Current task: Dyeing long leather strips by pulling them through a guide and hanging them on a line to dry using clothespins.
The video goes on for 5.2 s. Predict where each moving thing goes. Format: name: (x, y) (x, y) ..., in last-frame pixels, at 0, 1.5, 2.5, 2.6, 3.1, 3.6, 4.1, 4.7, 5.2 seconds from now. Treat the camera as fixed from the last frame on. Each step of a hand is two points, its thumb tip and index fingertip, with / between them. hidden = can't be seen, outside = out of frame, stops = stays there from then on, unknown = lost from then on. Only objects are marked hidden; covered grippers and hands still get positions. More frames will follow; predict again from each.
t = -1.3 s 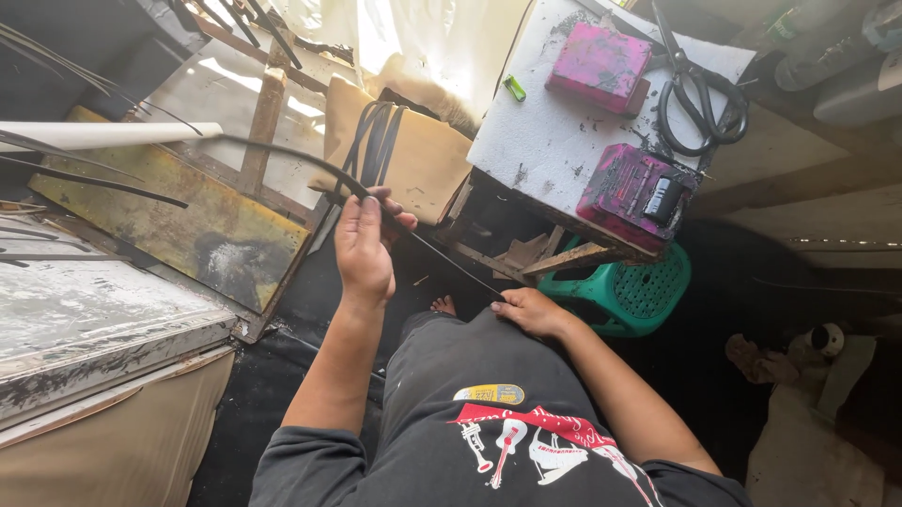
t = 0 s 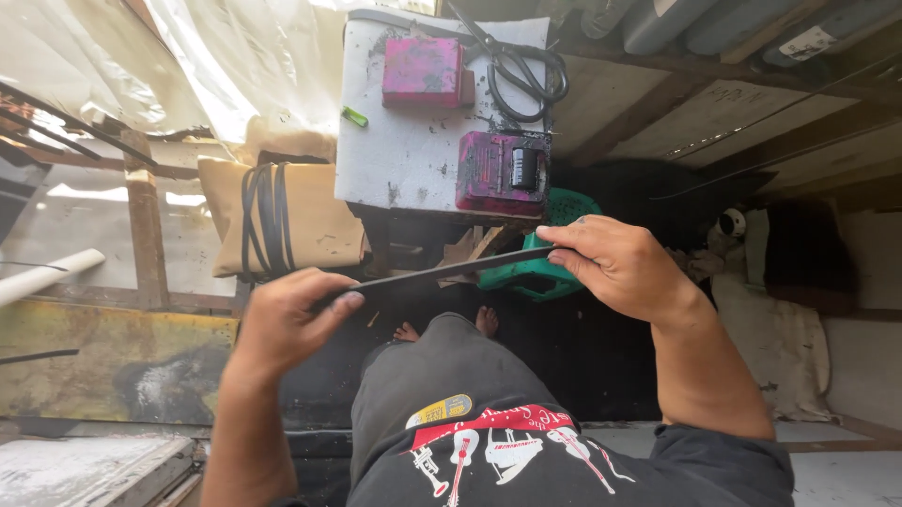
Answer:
long black leather strip: (451, 269) (458, 168) (387, 159) (381, 168) (364, 171) (366, 169) (373, 167) (385, 167) (537, 171)
left hand: (353, 293)/(354, 283) (411, 184)/(404, 201) (337, 171)/(331, 157) (349, 169)/(341, 149) (485, 170)/(489, 160) (490, 173)/(496, 167) (489, 172)/(498, 166) (491, 172)/(498, 166) (497, 166)/(496, 167)
right hand: (554, 250)/(542, 241) (532, 159)/(531, 151) (523, 160)/(511, 165) (522, 160)/(511, 164) (518, 167)/(512, 166) (537, 167)/(529, 170) (578, 168)/(571, 172) (650, 174)/(644, 177) (723, 187)/(717, 189)

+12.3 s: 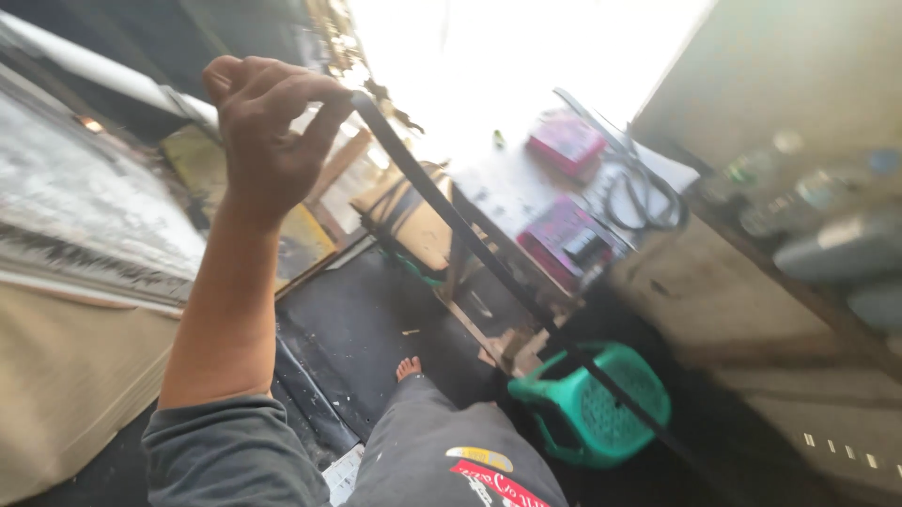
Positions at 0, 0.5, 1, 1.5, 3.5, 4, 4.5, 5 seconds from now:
long black leather strip: (505, 279) (343, 248) (176, 170) (93, 156) outside outside outside outside
left hand: (352, 89)/(346, 104) outside outside outside unknown

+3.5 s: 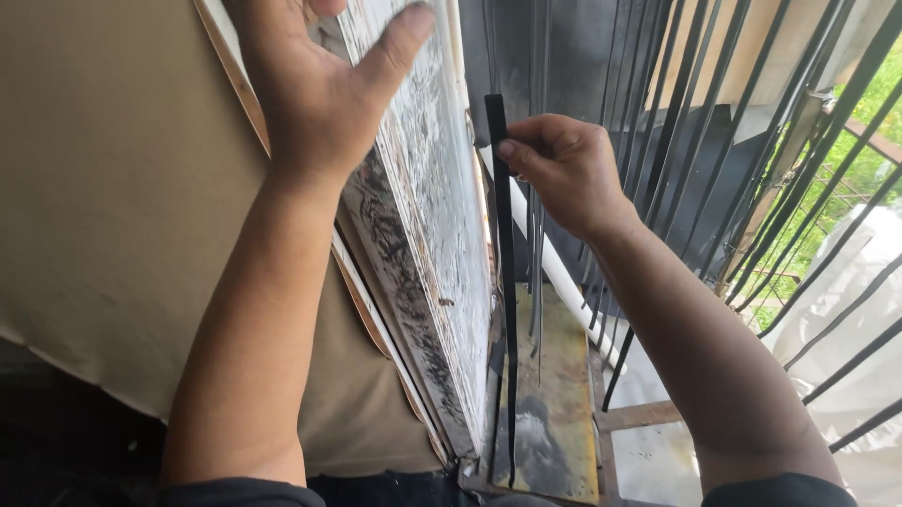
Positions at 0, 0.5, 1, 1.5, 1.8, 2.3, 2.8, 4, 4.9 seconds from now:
long black leather strip: (507, 268) (502, 226) (513, 208) (518, 198) (508, 207) (496, 228) (459, 206) (473, 132) (470, 136)
left hand: (415, 8)/outside outside outside outside outside outside (342, 12)/outside (349, 58)/outside (346, 50)/outside
right hand: (503, 149)/(500, 137) (491, 83)/(495, 61) (501, 1)/outside outside outside (475, 34)/outside (437, 51)/(417, 2) outside outside

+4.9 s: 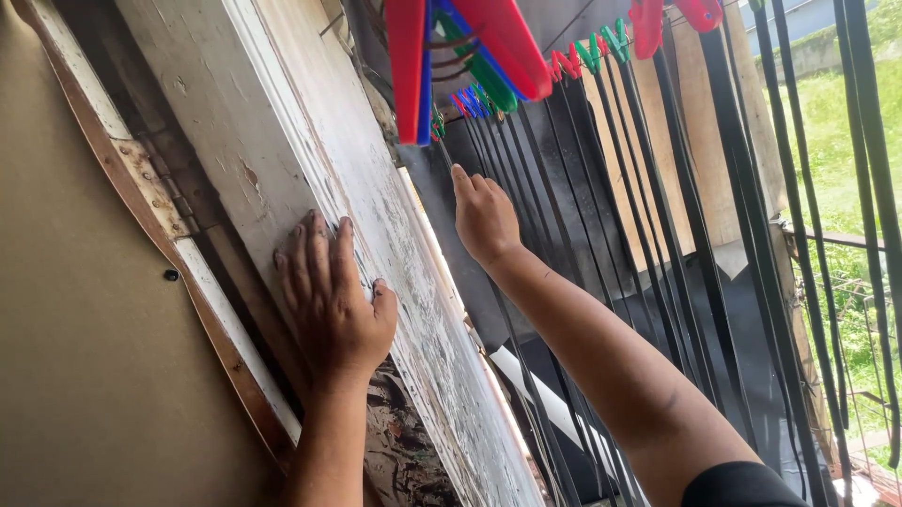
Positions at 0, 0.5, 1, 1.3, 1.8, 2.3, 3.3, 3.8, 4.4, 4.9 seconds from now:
long black leather strip: (513, 338) (546, 381) hidden hidden hidden hidden hidden hidden hidden hidden
left hand: (373, 284)/(343, 222) (380, 286)/(351, 223) outside/(734, 467) unknown
right hand: (463, 192)/(455, 175) (450, 257)/(449, 242) outside outside outside outside unknown

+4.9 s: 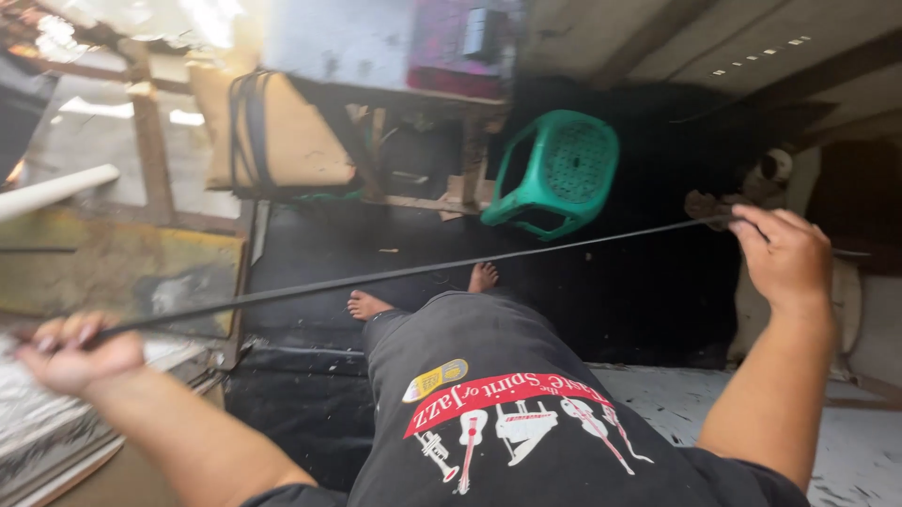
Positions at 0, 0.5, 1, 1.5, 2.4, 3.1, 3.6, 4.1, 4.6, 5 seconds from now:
long black leather strip: (416, 270) (567, 263) (639, 216) (650, 182) (595, 170) (510, 54) (467, 27) (425, 10) outside outside
left hand: (10, 342)/(35, 339) (286, 340)/(261, 357) (591, 241)/(594, 217) (602, 212)/(606, 209) (499, 210)/(495, 197) (426, 88)/(446, 71) (379, 29)/(396, 13) (337, 1)/outside outside (246, 12)/(244, 4)
right hand: (739, 224)/(737, 210) (816, 183)/(818, 170) (621, 217)/(646, 181) (652, 180)/(655, 144) (682, 147)/(672, 141) (558, 52)/(564, 52) (511, 36)/(508, 21) (504, 36)/(529, 38) (506, 30)/(496, 17) (506, 32)/(488, 26)

